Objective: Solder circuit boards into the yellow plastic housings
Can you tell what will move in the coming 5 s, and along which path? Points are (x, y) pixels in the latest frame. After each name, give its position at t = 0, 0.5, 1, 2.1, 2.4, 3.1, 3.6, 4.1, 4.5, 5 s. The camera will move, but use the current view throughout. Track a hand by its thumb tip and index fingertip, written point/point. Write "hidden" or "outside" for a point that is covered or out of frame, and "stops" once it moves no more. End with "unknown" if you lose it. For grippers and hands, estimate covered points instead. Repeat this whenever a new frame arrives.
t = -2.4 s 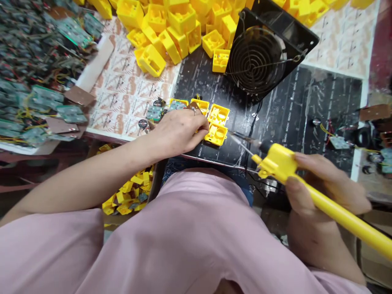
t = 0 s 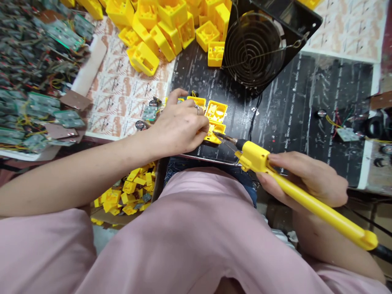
yellow soldering iron: (285, 185) (281, 192) (299, 176) hidden hidden hidden (303, 161) (285, 151) outside (339, 46)
black square fan: (265, 42) (265, 42) (265, 42) (265, 42) (265, 42) (265, 42) (265, 42) (265, 42) (265, 42) (259, 49)
yellow plastic housing: (215, 132) (215, 132) (215, 132) (215, 132) (215, 132) (215, 132) (178, 121) hidden hidden hidden
yellow housing with wired board: hidden hidden hidden hidden (163, 85) (163, 85) (165, 98) hidden hidden hidden
right hand: (254, 169)/(263, 162) (242, 175)/(255, 179) (263, 161)/(277, 150) unknown

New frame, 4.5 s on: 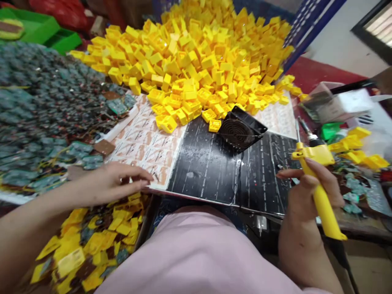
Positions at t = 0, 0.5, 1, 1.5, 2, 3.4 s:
yellow soldering iron: (317, 184) (277, 139) (296, 162) (298, 165) (316, 177) (223, 170)
black square fan: (241, 129) (242, 126) (257, 139) (258, 142) (270, 150) (234, 125)
left hand: (145, 180)/(153, 185) (219, 92)/(218, 97) (256, 112)/(258, 105) (206, 130)/(205, 127) (226, 148)/(232, 143) (182, 173)/(180, 162)
right hand: (305, 173)/(299, 161) (253, 136)/(266, 130) (267, 158)/(284, 152) (267, 162)/(288, 156) (280, 167)/(302, 166) (202, 191)/(205, 177)

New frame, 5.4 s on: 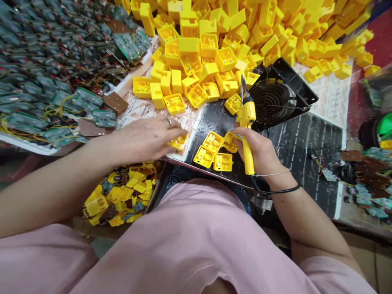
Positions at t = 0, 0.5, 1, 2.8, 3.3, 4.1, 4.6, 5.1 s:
yellow soldering iron: (246, 131) (245, 132) (249, 150) (278, 194) (255, 204) (269, 206) (273, 198) (272, 187)
yellow plastic housing: (232, 142) (232, 142) (230, 149) (239, 146) stops
yellow plastic housing: hidden (186, 150) (189, 154) (200, 153) stops
yellow plastic housing: (175, 104) (178, 111) (195, 136) (205, 136) stops
right hand: (235, 140)/(227, 133) (229, 144)/(227, 135) (221, 178)/(231, 155) (253, 183)/(269, 168) (226, 188)/(238, 196) (244, 183)/(247, 191) (247, 183)/(259, 177) (249, 175)/(265, 162)

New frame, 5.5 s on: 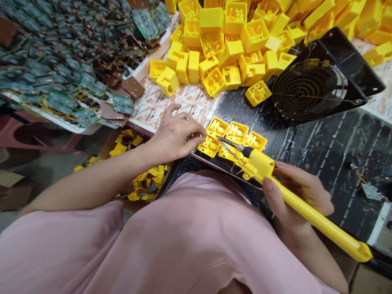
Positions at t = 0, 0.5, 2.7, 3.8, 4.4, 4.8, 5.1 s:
yellow soldering iron: (285, 194) (265, 203) hidden (367, 205) (273, 183) (270, 186) (293, 190)
green circuit board with wires: hidden hidden (199, 76) (203, 118) hidden hidden hidden
left hand: (199, 135)/(202, 140) (202, 131)/(199, 138) (212, 55)/(204, 74) (207, 120)/(209, 121) (202, 124)/(201, 125) stops
right hand: (261, 175)/(277, 161) (238, 178)/(251, 188) unknown

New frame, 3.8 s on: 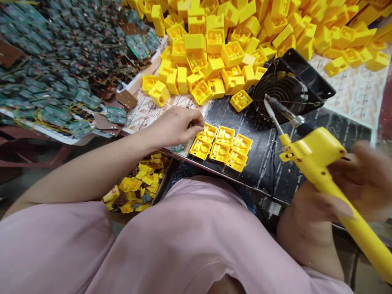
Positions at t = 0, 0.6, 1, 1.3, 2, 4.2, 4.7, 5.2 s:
yellow soldering iron: (328, 186) (257, 178) (255, 180) (275, 182) (267, 173) hidden hidden (301, 178)
green circuit board with wires: (193, 124) hidden hidden hidden (186, 123) (185, 127) stops
green circuit board with wires: hidden hidden hidden hidden hidden hidden outside (182, 111)
left hand: (198, 126)/(199, 127) (193, 130)/(193, 131) (194, 132)/(195, 131) (194, 131)/(194, 132) (195, 125)/(196, 128) outside/(16, 2) outside (198, 105)/(200, 108)
right hand: (319, 194)/(365, 158) (230, 163)/(240, 167) (230, 165)/(235, 168) (241, 164)/(247, 168) (245, 159)/(259, 146) unknown

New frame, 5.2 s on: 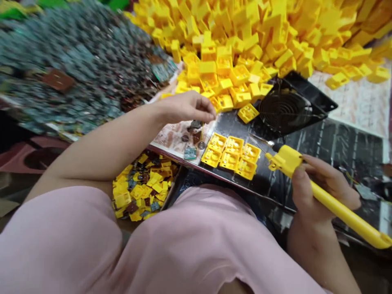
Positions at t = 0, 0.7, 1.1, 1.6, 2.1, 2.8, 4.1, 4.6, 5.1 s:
yellow soldering iron: (312, 188) (299, 189) (300, 191) (311, 192) (307, 191) (299, 190) hidden hidden (308, 178)
green circuit board with wires: (196, 125) hidden hidden hidden hidden hidden hidden (216, 138) hidden
left hand: (211, 120)/(212, 122) (221, 143)/(220, 146) (222, 143)/(220, 146) (222, 142)/(219, 145) (227, 141)/(223, 142) (227, 136)/(224, 141) (224, 124)/(223, 126) (166, 56)/(164, 55) (235, 130)/(225, 123)
right hand: (287, 167)/(298, 160) (272, 173)/(279, 181) (264, 174)/(277, 181) (280, 178)/(291, 184) (277, 176)/(290, 166) (271, 171)/(279, 163) unknown

